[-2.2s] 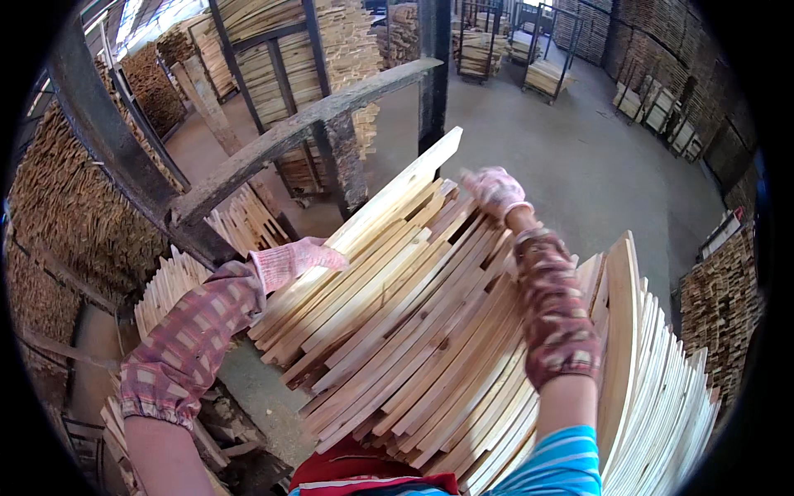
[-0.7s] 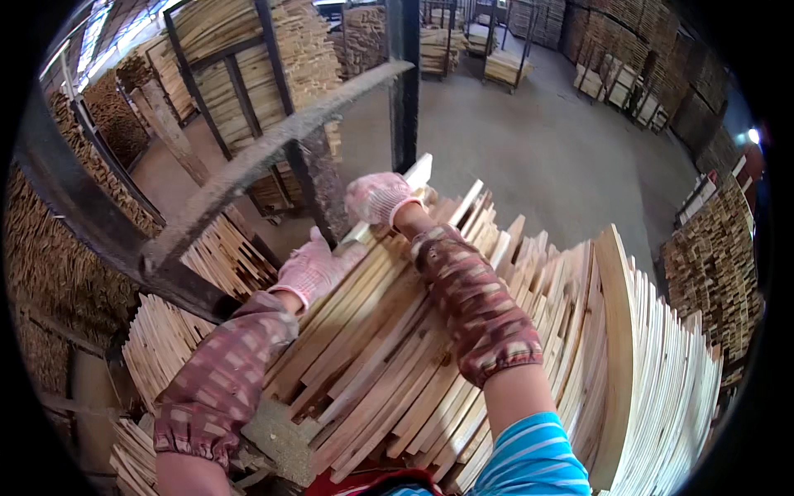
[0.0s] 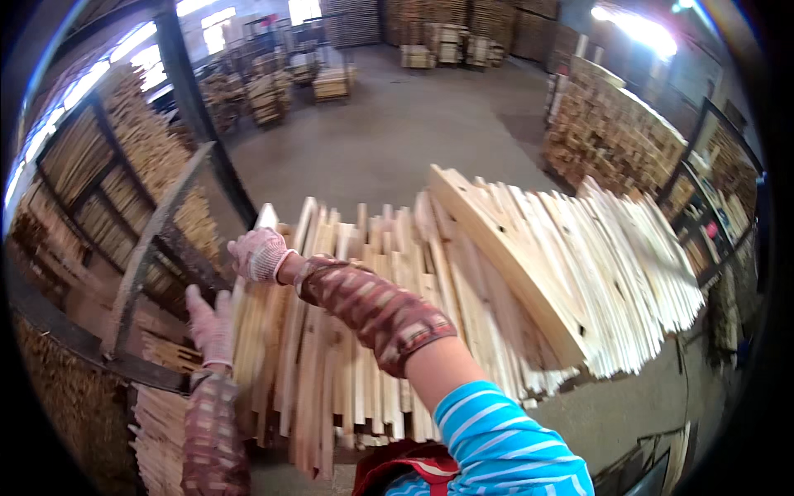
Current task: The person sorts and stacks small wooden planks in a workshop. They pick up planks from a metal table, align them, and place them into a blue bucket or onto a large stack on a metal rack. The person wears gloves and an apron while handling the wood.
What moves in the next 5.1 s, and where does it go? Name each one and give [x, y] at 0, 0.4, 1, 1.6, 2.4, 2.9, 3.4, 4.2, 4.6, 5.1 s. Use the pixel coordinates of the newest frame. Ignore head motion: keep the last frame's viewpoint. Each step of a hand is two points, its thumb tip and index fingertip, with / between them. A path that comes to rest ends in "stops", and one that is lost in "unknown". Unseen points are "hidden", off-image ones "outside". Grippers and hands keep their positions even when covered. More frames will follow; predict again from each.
long pale plank: [246, 291] [235, 308] [235, 308] [235, 308] hidden hidden hidden hidden hidden hidden
wide planks with dark knots: [511, 258] [518, 260] [514, 266] [494, 274] [588, 418] [670, 388] [655, 324] [668, 241] [699, 256] hidden
left hand: [222, 298]/[191, 290] [298, 469]/[270, 407] [311, 462]/[294, 446] [324, 474]/[302, 457] [611, 471]/[611, 456] [660, 438]/[657, 435] [653, 318]/[642, 309] [649, 328]/[631, 315] [645, 327]/[631, 320] [684, 392]/[680, 389]
right hand: [241, 265]/[249, 257] [495, 273]/[520, 244] [520, 289]/[539, 263] [499, 305]/[501, 291] [560, 458]/[558, 429] [625, 453]/[626, 428] [654, 364]/[649, 347] [673, 248]/[672, 249] [695, 272]/[698, 265] [622, 457]/[616, 457]

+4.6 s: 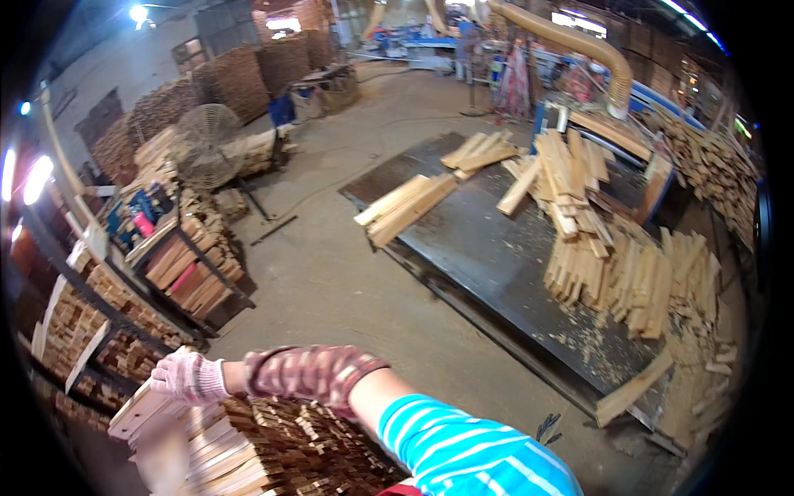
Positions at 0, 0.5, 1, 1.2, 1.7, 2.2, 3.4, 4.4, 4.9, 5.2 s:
brownish wooden plank: hidden hidden hidden hidden [583, 148] [578, 146] [500, 188] stops
tan wooden plank: hidden hidden hidden hidden [556, 164] [549, 170] [470, 203] [489, 205] stops
smooth honey-colored plank: hidden hidden hidden hidden hidden hidden [505, 185] [499, 189] [432, 221] [422, 232]
tan plank with small knots: hidden hidden hidden hidden hidden hidden [532, 181] [532, 181] [508, 155] [495, 132]
left hand: outside [346, 402]/[338, 387] [487, 238]/[489, 242] [514, 214]/[513, 218] [555, 199]/[542, 192] [546, 207]/[546, 211] [461, 210]/[460, 227] [498, 198]/[504, 205] [413, 244]/[402, 219] [396, 246]/[390, 229]
right hand: [173, 394]/[163, 386] [428, 348]/[427, 349] [537, 280]/[538, 281] [585, 224]/[595, 225] [575, 212]/[585, 215] [545, 206]/[567, 200] [490, 242]/[502, 237] [541, 221]/[555, 209] [497, 208]/[513, 202] [489, 187]/[503, 175]

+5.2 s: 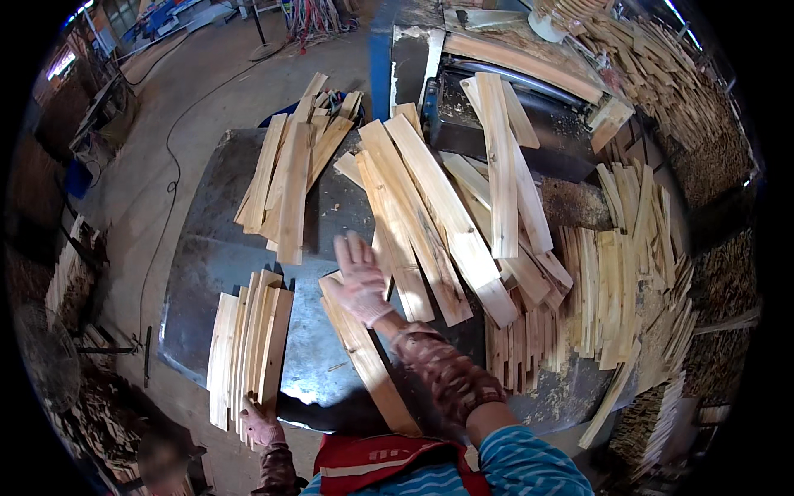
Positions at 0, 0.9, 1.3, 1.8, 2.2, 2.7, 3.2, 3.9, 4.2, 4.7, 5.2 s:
light wooden plank: [395, 242] [336, 279] [327, 298] [356, 338] [353, 324] [353, 324] [353, 324] [353, 324] [353, 324] hidden hidden
plank with dark bark streak: [419, 229] [393, 216] [382, 269] [381, 326] [322, 328] [316, 294] [290, 171] [255, 167] stops
pale plank with knot near end: [437, 198] [437, 198] [437, 198] [437, 198] [437, 198] [401, 232] [408, 222] [390, 171] [365, 202] [356, 312] [352, 328]
golden plank with dark cracked knots: hidden hidden [415, 183] [415, 183] [415, 183] [415, 183] [415, 183] [415, 183] [415, 183] [423, 215] [439, 253]
pale pinkish plank: [374, 268] [374, 268] [374, 268] [374, 268] [374, 268] [374, 268] [374, 268] [374, 268] [374, 268] [374, 268] [392, 217]
left hand: [269, 411]/[244, 396] [360, 314]/[363, 305] [345, 327]/[349, 321] [367, 373]/[370, 367] [342, 358]/[345, 350] [331, 343]/[333, 334] [312, 206]/[313, 192] [308, 179]/[296, 163] [358, 258]/[366, 259] [354, 305]/[325, 282] [394, 248]/[392, 246]
right hand: [330, 279]/[344, 238] [409, 313]/[421, 280] [404, 326]/[406, 310] [415, 357]/[412, 345] [389, 407]/[391, 387] [412, 313]/[435, 280] [433, 315]/[428, 312] [421, 273]/[420, 270] [382, 291]/[392, 279] [428, 274]/[426, 267] [464, 309]/[461, 301]

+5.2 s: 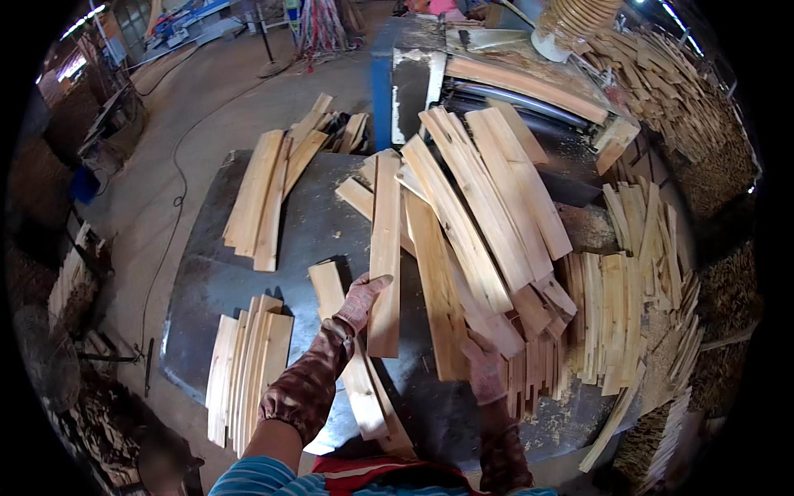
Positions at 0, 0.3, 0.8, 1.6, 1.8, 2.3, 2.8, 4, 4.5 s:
golden plank with dark cracked knots: [437, 285] [424, 356] [419, 368] [288, 344] [248, 263] [273, 207] stops
pale pinkish plank: [386, 254] [351, 306] [278, 374] stops
light grainy plank: [457, 226] [457, 226] [457, 226] [444, 253] [448, 249] [373, 321] [312, 346] [301, 194] [301, 194]
reddish tan plank: hidden hidden hidden hidden [456, 303] [456, 303] [369, 268] [471, 352] [471, 352]
whitish wide plank: [484, 316] [484, 316] [484, 316] [484, 316] [484, 316] [484, 316] [484, 316] [409, 329] [329, 331]
left hand: [391, 278]/[390, 275] [355, 327]/[351, 320] [263, 407]/[245, 393] [278, 352]/[285, 343] [237, 273]/[245, 266] [380, 342]/[394, 335] [286, 352]/[330, 353] [392, 350]/[374, 327] [332, 348]/[349, 342]
right hand: [461, 340]/[459, 332] [457, 403]/[458, 400] [451, 394]/[446, 397] [468, 309]/[488, 275] [478, 297]/[477, 277] [431, 350]/[452, 317] [396, 343]/[408, 306] [453, 368]/[415, 376] [534, 222]/[576, 208]

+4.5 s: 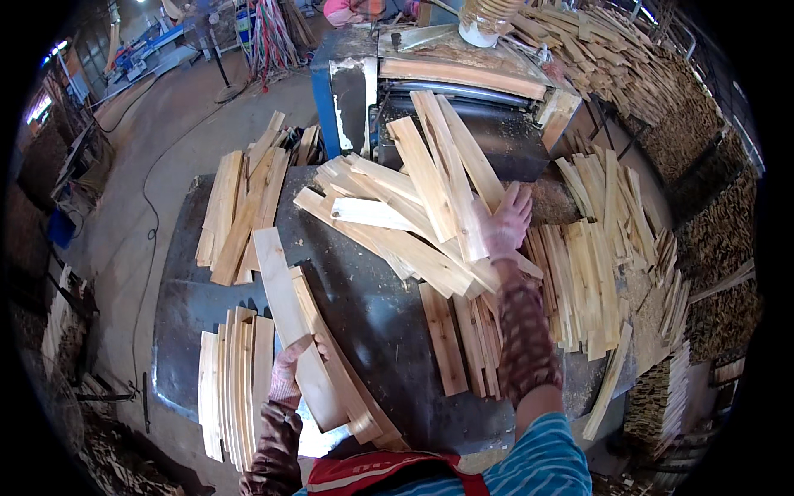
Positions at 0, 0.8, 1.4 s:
whitish wide plank: [296, 327] [294, 334] [265, 358]
pair of light planks: [462, 161] [436, 182] [338, 353]
left hand: [301, 343]/[318, 337] [288, 337]/[315, 331] [280, 376]/[271, 361]
right hand: [477, 202]/[517, 181] [445, 257]/[468, 228] [373, 422]/[393, 387]

